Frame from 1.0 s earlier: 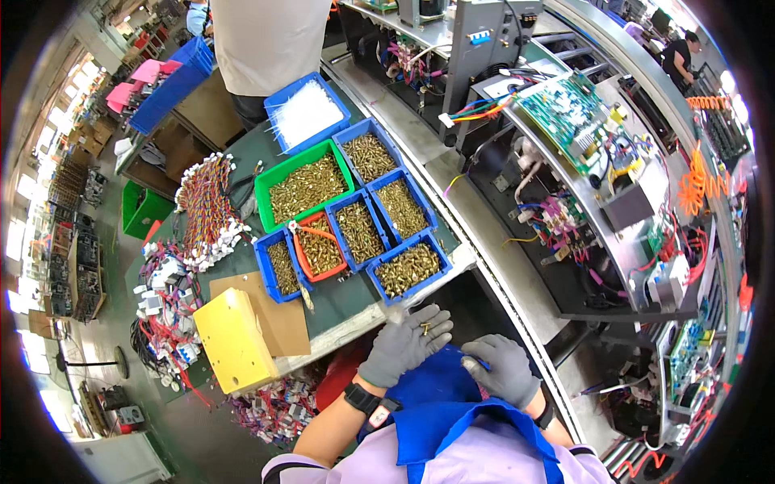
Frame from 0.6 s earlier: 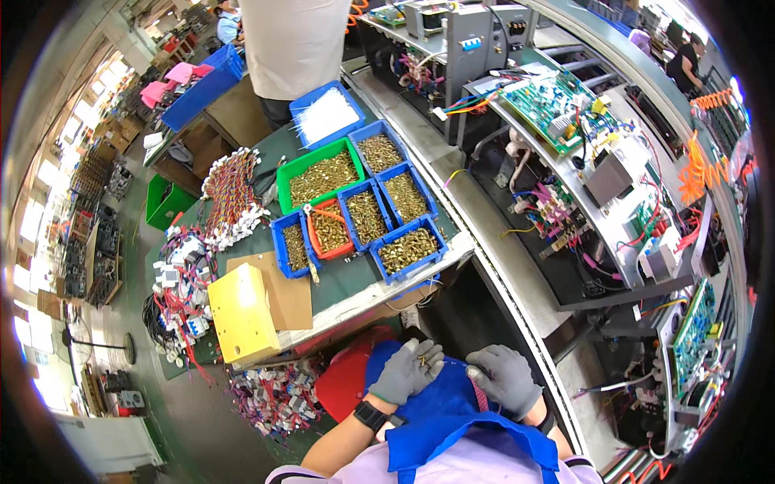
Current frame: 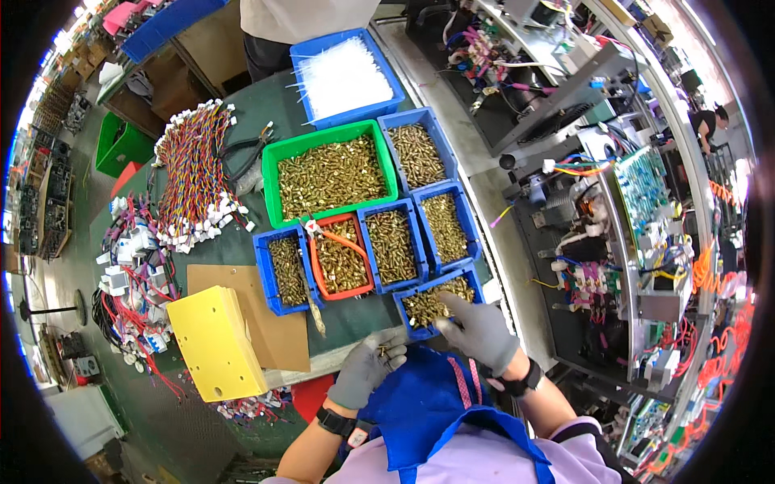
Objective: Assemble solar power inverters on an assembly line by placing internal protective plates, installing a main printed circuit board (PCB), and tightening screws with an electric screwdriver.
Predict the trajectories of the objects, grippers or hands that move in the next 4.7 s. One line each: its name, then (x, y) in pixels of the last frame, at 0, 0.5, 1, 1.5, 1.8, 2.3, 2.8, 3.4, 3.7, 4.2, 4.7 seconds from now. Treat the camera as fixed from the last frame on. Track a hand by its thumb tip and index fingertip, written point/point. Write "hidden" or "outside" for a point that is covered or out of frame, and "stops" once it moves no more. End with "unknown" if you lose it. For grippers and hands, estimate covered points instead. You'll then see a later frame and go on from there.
handful of brass screws: (383, 352) (364, 325) (365, 322) (363, 323) (375, 326) (394, 339) (387, 338) (374, 325) stops
left hand: (378, 335)/(393, 334) (361, 304)/(372, 308) (359, 305)/(376, 307) (361, 303)/(375, 305) (377, 308)/(385, 309) (391, 322)/(401, 323) (387, 321)/(395, 322) (372, 308)/(382, 309) stops
right hand: (441, 326)/(446, 304) (399, 310)/(422, 289) (399, 304)/(409, 284) (408, 319)/(408, 304) (444, 344)/(441, 325) (471, 370)/(471, 349) (468, 363)/(470, 340) (451, 341)/(452, 317) (395, 283)/(398, 281) (401, 279)/(400, 258) (396, 270)/(400, 267)

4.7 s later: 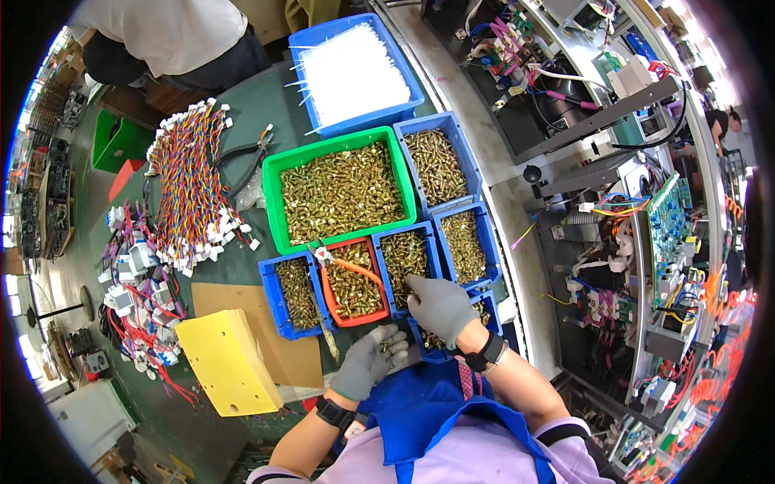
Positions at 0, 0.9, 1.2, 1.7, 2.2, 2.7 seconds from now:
handful of brass screws: (384, 347) (424, 341) (456, 352) (525, 440) hidden hidden
left hand: (383, 331)/(393, 330) (428, 322)/(435, 323) (466, 334)/(470, 336) (536, 430)/(538, 430) (560, 452)/(560, 442) (572, 457)/(562, 456)
right hand: (413, 296)/(416, 290) (474, 371)/(478, 353) (504, 409)/(511, 391) (518, 464)/(525, 452) (518, 473)/(520, 465) (524, 474)/(521, 479)

